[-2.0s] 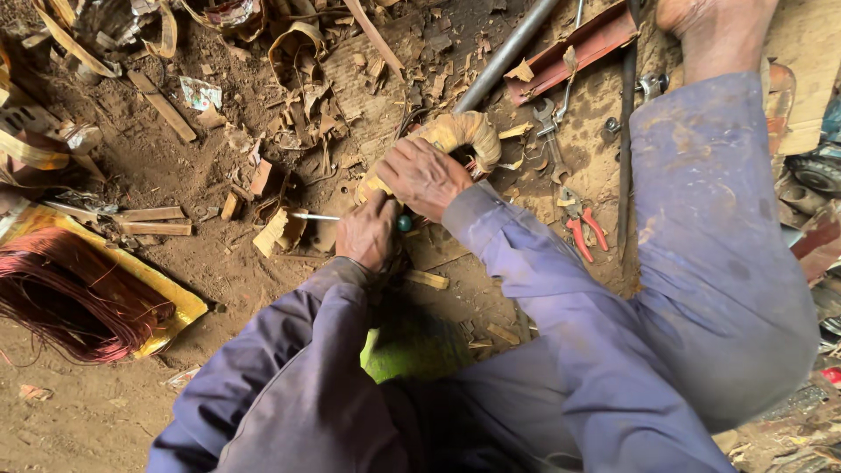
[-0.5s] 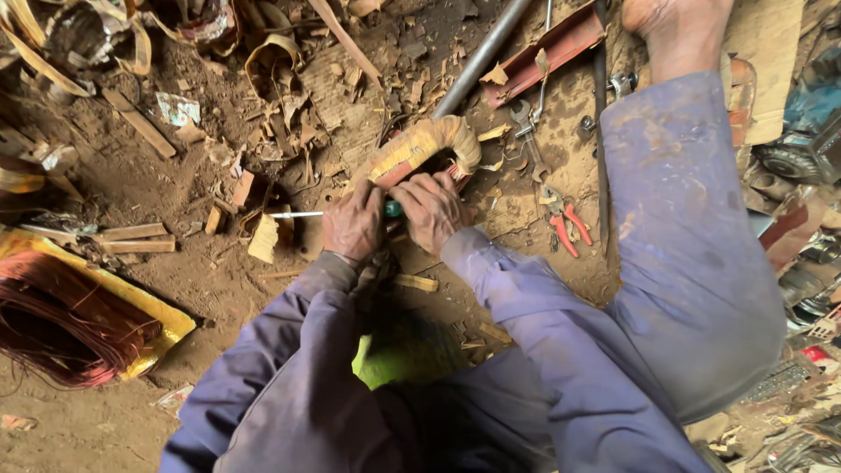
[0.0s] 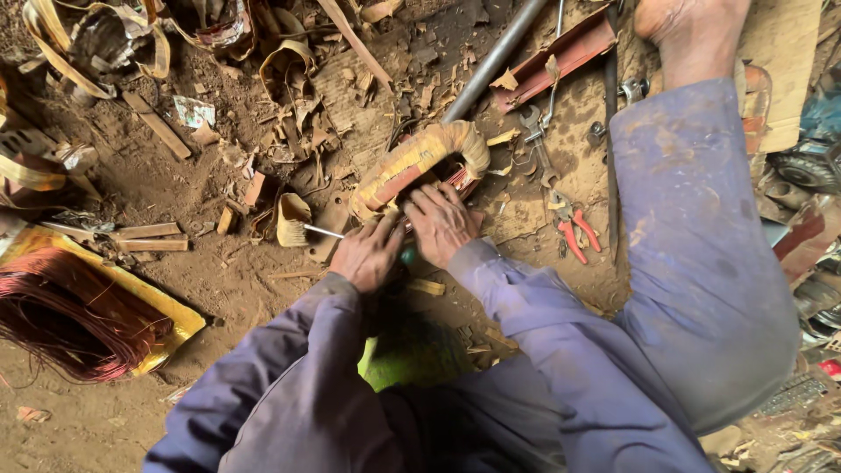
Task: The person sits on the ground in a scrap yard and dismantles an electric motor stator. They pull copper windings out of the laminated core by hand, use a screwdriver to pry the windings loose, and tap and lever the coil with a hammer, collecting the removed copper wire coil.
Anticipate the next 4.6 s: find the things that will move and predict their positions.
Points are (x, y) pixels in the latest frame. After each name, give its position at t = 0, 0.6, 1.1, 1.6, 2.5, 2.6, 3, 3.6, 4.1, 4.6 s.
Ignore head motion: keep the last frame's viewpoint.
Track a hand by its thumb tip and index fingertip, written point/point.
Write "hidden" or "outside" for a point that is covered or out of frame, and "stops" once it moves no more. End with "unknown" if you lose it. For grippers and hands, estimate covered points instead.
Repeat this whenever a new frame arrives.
tape-wrapped copper coil: (422, 175) (420, 178) (420, 176) (421, 172) (418, 160) (436, 165) (438, 168) (430, 172) (421, 181) (429, 185)
green-handled screwdriver: (361, 242) (352, 241) (369, 214) hidden hidden hidden (396, 175) (395, 142) (363, 104) (368, 124)
left hand: (394, 249)/(398, 225) (358, 289)/(359, 252) (351, 249)/(353, 225) (384, 211)/(383, 191) (388, 212)/(387, 176) (386, 218)/(388, 182) (394, 200)/(397, 167) (396, 157)/(392, 142) (375, 159)/(354, 141) (416, 149)/(399, 138)
right hand: (419, 221)/(409, 200) (362, 221)/(354, 223) (361, 209)/(360, 223) (574, 22)/(555, 35) (398, 149)/(398, 152) (398, 152)/(395, 162) (402, 141)/(412, 147) (425, 140)/(430, 132) (426, 158)/(431, 116) (410, 143)/(423, 131)

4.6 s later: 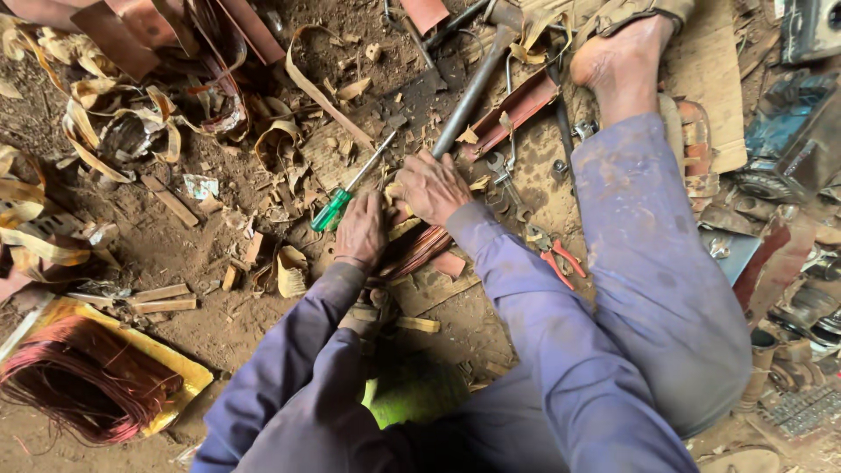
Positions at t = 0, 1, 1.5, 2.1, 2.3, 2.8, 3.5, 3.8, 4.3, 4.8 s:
tape-wrapped copper coil: (411, 233) (414, 269) (413, 258) (387, 263) (383, 261) (376, 255) (388, 242) (391, 255) (419, 261) (418, 234)
frayed bunch of yellow insulation tape: hidden hidden hidden hidden hidden hidden hidden hidden (452, 282) (449, 257)
left hand: (396, 201)/(380, 193) (363, 240)/(356, 183) (432, 277)/(385, 253) (390, 260)/(368, 267) (389, 262)/(365, 265) (370, 243)/(342, 241) (392, 238)/(363, 233) (380, 242)/(405, 239) (407, 241)/(418, 219) (419, 211)/(426, 196)
right hand: (391, 196)/(402, 184) (419, 237)/(431, 230) (433, 254)/(436, 248) (416, 257)/(417, 250) (407, 256)/(405, 248) (395, 233)/(374, 219) (391, 219)/(407, 199) (385, 230)/(418, 201) (426, 288)/(487, 227) (422, 254)/(487, 209)

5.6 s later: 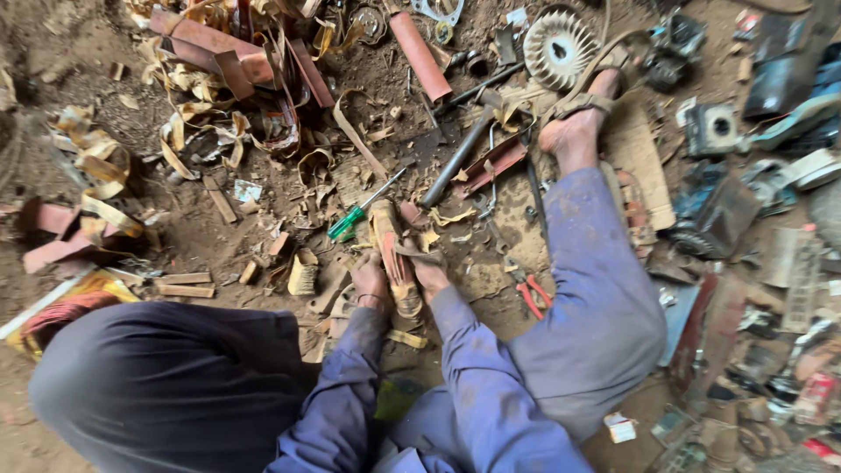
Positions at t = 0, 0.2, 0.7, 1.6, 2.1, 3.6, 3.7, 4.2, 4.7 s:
tape-wrapped copper coil: (394, 256) (377, 252) (375, 258) (376, 263) (422, 242) (435, 264) (437, 264) (441, 263) (442, 250)
frayed bunch of yellow insulation tape: (420, 244) (396, 247) (378, 246) (474, 180) (470, 160) stops
left hand: (378, 234)/(391, 235) (363, 235)/(381, 242) (374, 252)/(385, 253) (381, 283)/(377, 276) (439, 298)/(407, 266) (437, 245)/(434, 245) (428, 241)/(426, 239) (438, 251)/(438, 245) (438, 258)/(432, 235)
right hand: (395, 229)/(386, 228) (375, 236)/(387, 245) (385, 256)/(397, 260) (471, 194)/(512, 182) (420, 272)/(419, 241) (443, 261)/(443, 224) (447, 260)/(443, 226) (444, 270)/(437, 238) (441, 255)/(448, 249)

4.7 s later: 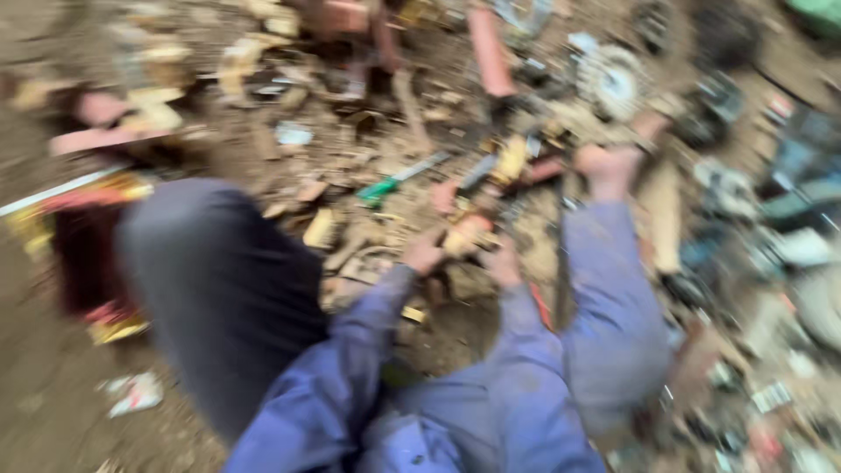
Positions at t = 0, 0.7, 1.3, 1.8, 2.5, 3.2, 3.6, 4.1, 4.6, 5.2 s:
tape-wrapped copper coil: (465, 238) (461, 221) (468, 224) (468, 221) (468, 222) (468, 220) (460, 229) (459, 230) (459, 234) (436, 223)
small wad of yellow insulation tape: hidden (522, 231) (545, 217) stops
left hand: (460, 244)/(458, 222) (456, 250)/(448, 211) (472, 253)/(455, 216) (471, 256)/(455, 218) (471, 260)/(456, 224) (470, 257)/(455, 218) (450, 227)/(450, 209) (443, 265)/(443, 224) (443, 256)/(446, 214) (443, 244)/(427, 209)
right hand: (463, 242)/(471, 239) (501, 233)/(513, 224) (463, 224)/(465, 219) (466, 227)/(467, 215) (466, 226)/(463, 215) (464, 225)/(462, 214) (444, 232)/(461, 221) (448, 251)/(444, 236) (458, 250)/(465, 253) (444, 231)/(452, 215)

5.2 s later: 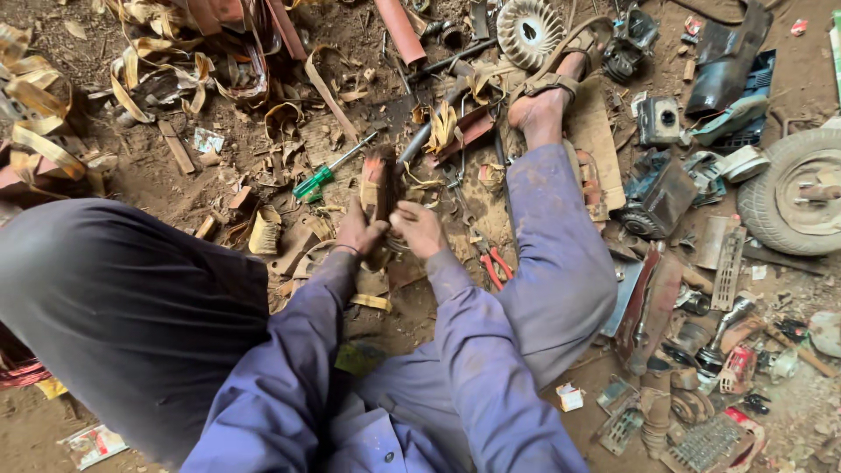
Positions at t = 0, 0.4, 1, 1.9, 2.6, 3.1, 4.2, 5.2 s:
tape-wrapped copper coil: (377, 201) (398, 208) (397, 210) (396, 204) (383, 201) (386, 198) (369, 200) (380, 199)
left hand: (389, 220)/(367, 188) (399, 235)/(394, 206) (401, 229)/(392, 192) (406, 210)/(384, 174) (387, 197)/(369, 198) (384, 166)/(368, 182) (347, 173)/(349, 188) (396, 179)/(368, 177)
right hand: (386, 207)/(393, 189) (385, 232)/(395, 207) (400, 230)/(402, 217) (398, 213)/(397, 204) (384, 212)/(381, 202) (382, 198)/(396, 206) (366, 196)/(362, 183) (508, 55)/(490, 60)

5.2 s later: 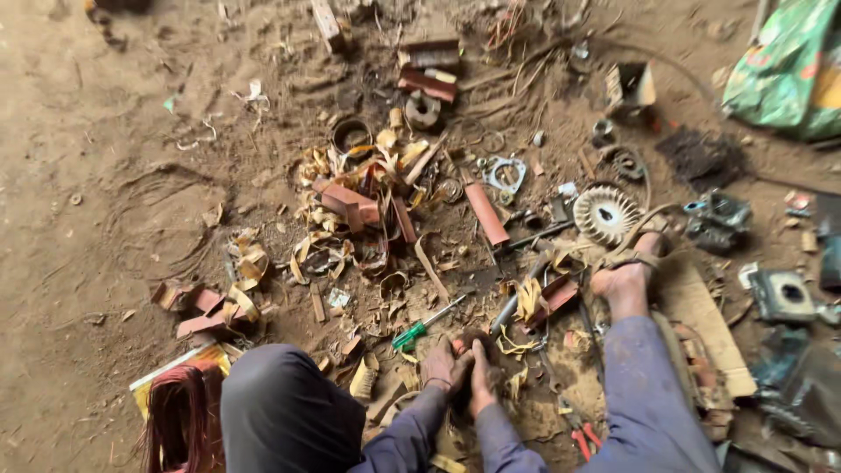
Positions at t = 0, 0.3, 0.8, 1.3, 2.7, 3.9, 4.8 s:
tape-wrapped copper coil: (463, 367) (470, 377) (485, 398) (456, 383) (425, 401) (467, 381) (479, 378)
reddish insulation sleeve: hidden hidden (494, 430) (482, 456) (460, 234) hidden hidden
thin strip of yellowed tape: hidden hidden hidden hidden hidden (407, 404) (443, 429)
left hand: (479, 349)/(454, 343) (475, 362)/(452, 355) (484, 378)/(477, 354) (452, 360)/(433, 348) (399, 386)/(389, 373) (400, 343)/(402, 345) (458, 405)/(458, 406)
right hand: (582, 249)/(568, 249) (516, 308)/(514, 309) (483, 378)/(488, 388) (506, 448)/(511, 455) (491, 371)/(492, 357) (505, 387)/(496, 372) (506, 373)/(508, 371)

